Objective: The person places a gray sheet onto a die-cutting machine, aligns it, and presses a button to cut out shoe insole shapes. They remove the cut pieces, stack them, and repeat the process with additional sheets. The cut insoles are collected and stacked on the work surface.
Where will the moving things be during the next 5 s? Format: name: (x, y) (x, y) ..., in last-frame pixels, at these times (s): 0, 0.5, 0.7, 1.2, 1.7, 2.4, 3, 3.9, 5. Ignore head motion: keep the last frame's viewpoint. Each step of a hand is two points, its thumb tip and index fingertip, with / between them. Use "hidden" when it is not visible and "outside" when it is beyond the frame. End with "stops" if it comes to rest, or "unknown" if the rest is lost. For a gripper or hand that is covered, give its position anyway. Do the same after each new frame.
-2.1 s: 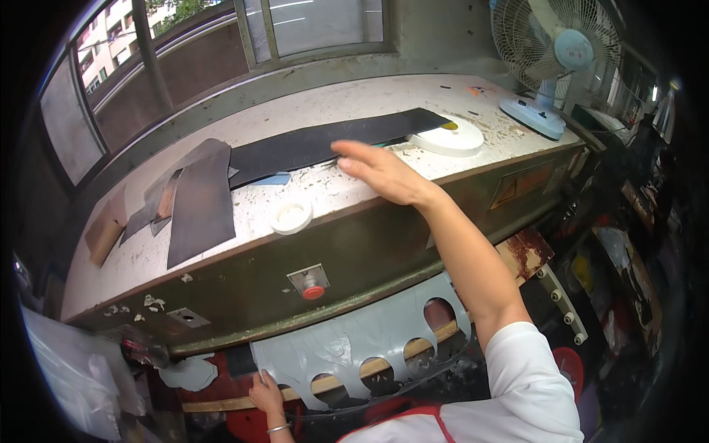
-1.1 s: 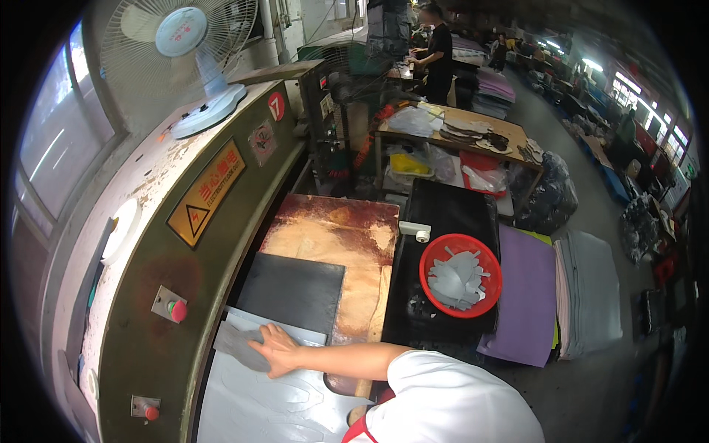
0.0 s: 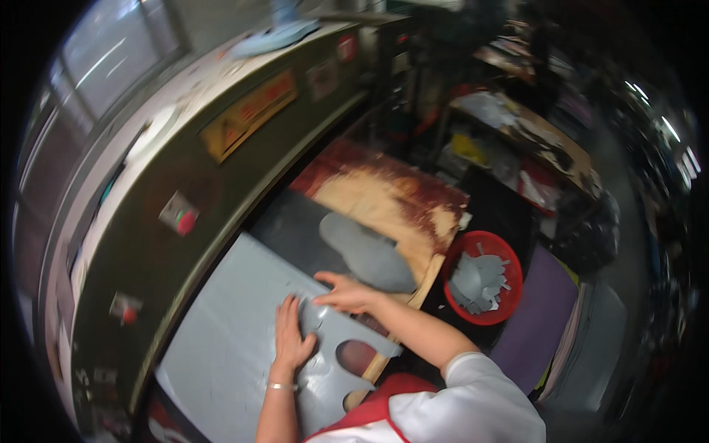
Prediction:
gray sheet with cutouts: (260, 338) (260, 358) (272, 357) (263, 367) (262, 370) (259, 384) (255, 384) (254, 392) (240, 395)
bunch of gray cut shoe pieces: (282, 290) (302, 308) (205, 288) (273, 341) (186, 329) (272, 415) (185, 405) (230, 423) outside
left hand: (312, 333)/(297, 299) (287, 322)/(297, 299) (192, 288)/(198, 283) (307, 375)/(311, 348) (163, 328)/(170, 319) (301, 435)/(305, 423) (172, 399)/(173, 391) (230, 425)/(230, 419) outside
right hand: (314, 303)/(316, 277) (310, 306)/(302, 285) (353, 308)/(350, 284) (341, 358)/(334, 363) (350, 369)/(345, 361) (321, 408)/(286, 378) (319, 397)/(306, 375) (310, 427)/(317, 427) outside

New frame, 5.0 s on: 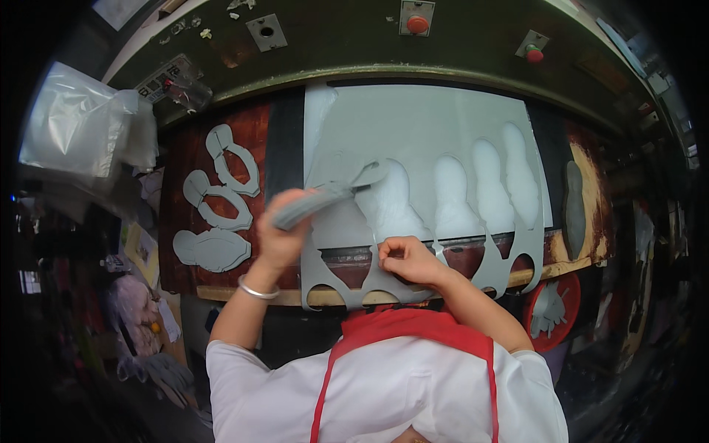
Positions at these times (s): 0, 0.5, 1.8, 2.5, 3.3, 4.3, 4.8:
gray sheet with cutouts: (421, 183) (433, 179) (435, 171) (451, 174) (420, 151) (418, 114) (419, 134)
sole-shaped cutting die: (574, 210) (574, 210) (574, 210) (556, 199) (368, 129) (373, 116) (376, 110)
bunch of gray cut shoe pieces: (319, 199) (196, 211) (205, 240) stops
left hand: (315, 219)/(308, 198) (112, 257)/(101, 225) (354, 172)/(350, 144) (328, 191)/(319, 169) (354, 187)/(338, 163) (319, 158)/(315, 171) (314, 176)/(314, 187)
right hand: (382, 264)/(382, 266) (388, 244)/(396, 192) (545, 235)/(562, 221) (541, 237)/(562, 216) (375, 175)/(389, 133) (520, 62)/(557, 66) (478, 173)/(477, 179)

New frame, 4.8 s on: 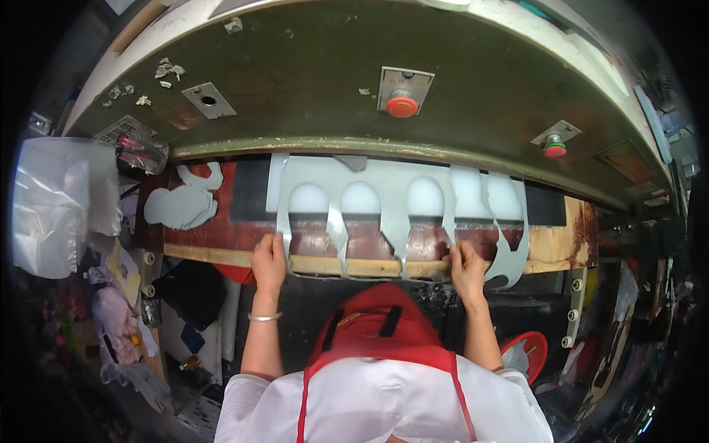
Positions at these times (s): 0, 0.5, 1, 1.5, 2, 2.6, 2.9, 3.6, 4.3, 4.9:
gray sheet with cutouts: (393, 205) (401, 237) (381, 255) (395, 245) (394, 202) (397, 197) (397, 234) (390, 231) (398, 219) (392, 171)
sole-shaped cutting die: (351, 163) (332, 201) (400, 229) (395, 198) (395, 198) (395, 198) (391, 219) (476, 230) (487, 174) (487, 174)
red wooden sliding cutting table: (377, 221) (370, 252) (359, 261) (380, 240) (424, 229) (449, 237) (418, 262) (402, 251) (410, 224) (401, 202)
left hand: (278, 238)/(278, 248) (288, 305)/(281, 311) (290, 327)/(288, 333) (282, 273)/(278, 282) (258, 211)/(253, 211) (249, 222)/(250, 216) (268, 288)/(273, 293) (273, 309)/(279, 315) (272, 267)/(279, 277) (266, 198)/(270, 211)
right hand: (452, 252)/(450, 255) (333, 260)/(344, 212) (389, 284)/(418, 247) (495, 173)/(535, 168) (507, 156)/(554, 166) (416, 257)/(421, 262) (371, 256)/(403, 210) (430, 247)/(473, 236) (530, 184)/(545, 181) (504, 151)/(545, 152)

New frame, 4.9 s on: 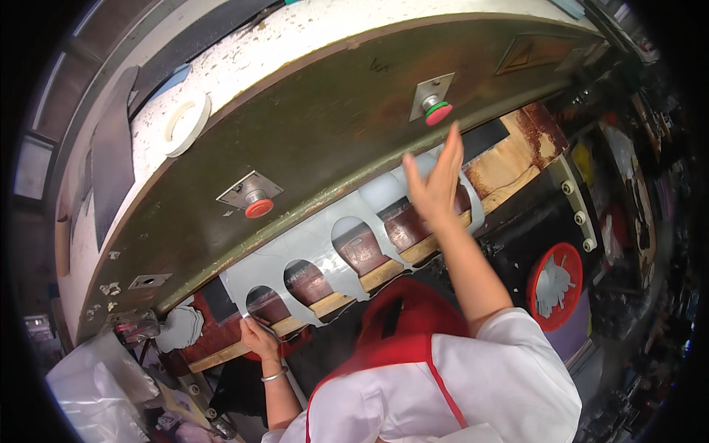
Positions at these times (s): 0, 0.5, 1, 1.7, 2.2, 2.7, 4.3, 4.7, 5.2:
gray sheet with cutouts: (332, 227) (341, 220) (350, 264) (389, 291) (388, 292) (398, 298) (399, 277) (396, 273) (407, 273)
sole-shaped cutting die: (380, 234) (380, 234) (417, 244) (542, 247) stops
red wooden sliding cutting table: (360, 244) (378, 212) (383, 235) (385, 256) stops
bunch of gray cut shoe pieces: hidden hidden hidden (428, 274) (441, 292) (293, 288) (359, 371) (287, 315) (304, 368)
left hand: (248, 319)/(259, 324) (253, 322)/(260, 318) (274, 365)/(266, 358) (434, 343)/(449, 306) (441, 346)/(456, 321) (322, 354)/(317, 328) (347, 377)/(349, 361) (224, 359)/(209, 348) (251, 376)/(237, 363)
right hand: (408, 159)/(453, 127) (383, 242)/(393, 252) (373, 280)/(400, 234) (525, 282)/(549, 250) (493, 318)/(500, 308) (439, 364)/(440, 353) (357, 360)/(360, 363) (362, 359)/(366, 358) (367, 402)/(367, 383)

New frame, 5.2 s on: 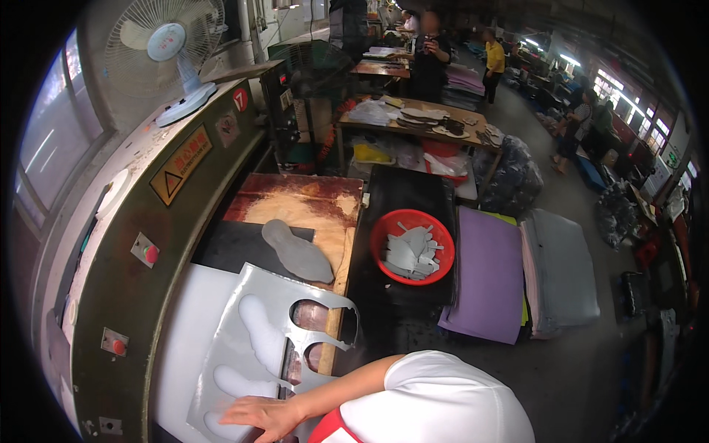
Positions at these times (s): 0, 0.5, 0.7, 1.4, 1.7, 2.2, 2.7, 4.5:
gray sheet with cutouts: (260, 354) (260, 354) (260, 354) (276, 370) (286, 358) (286, 349) (385, 337) outside
left hand: outside outside outside outside outside outside (298, 396)/(288, 389) (458, 373)/(459, 370)
right hand: (255, 442)/(231, 423) outside/(270, 430) (288, 404)/(268, 392) (299, 323)/(295, 318) (320, 296)/(317, 276) (317, 290)/(323, 277) (470, 336)/(471, 342) outside

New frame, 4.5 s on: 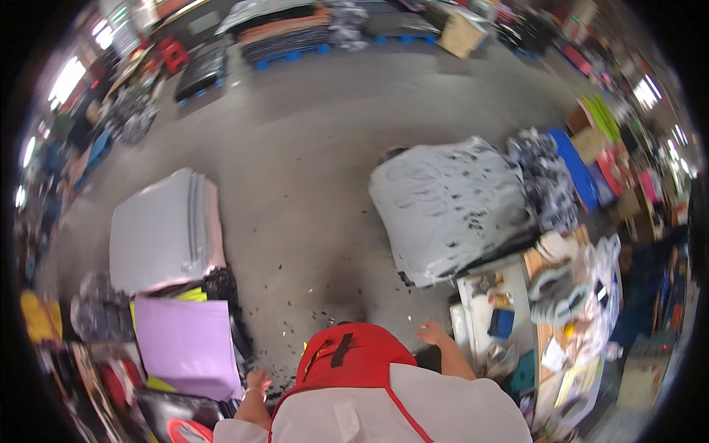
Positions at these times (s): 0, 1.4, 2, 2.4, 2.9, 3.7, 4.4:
uncut gray sheet: (153, 233) (153, 233) (153, 233) (153, 233) (153, 238) (142, 232) (122, 227)
left hand: (270, 377)/(266, 378) (265, 357)/(273, 358) (235, 333)/(242, 335) (257, 342)/(262, 345) (257, 340)/(263, 341) (231, 326)/(236, 326) (245, 314)/(252, 314)
right hand: (416, 332)/(422, 327) (214, 243)/(216, 242) (211, 245)/(216, 241) (217, 238)/(227, 236) (207, 238)/(220, 239) (176, 216)/(181, 216) (122, 214)/(129, 213)

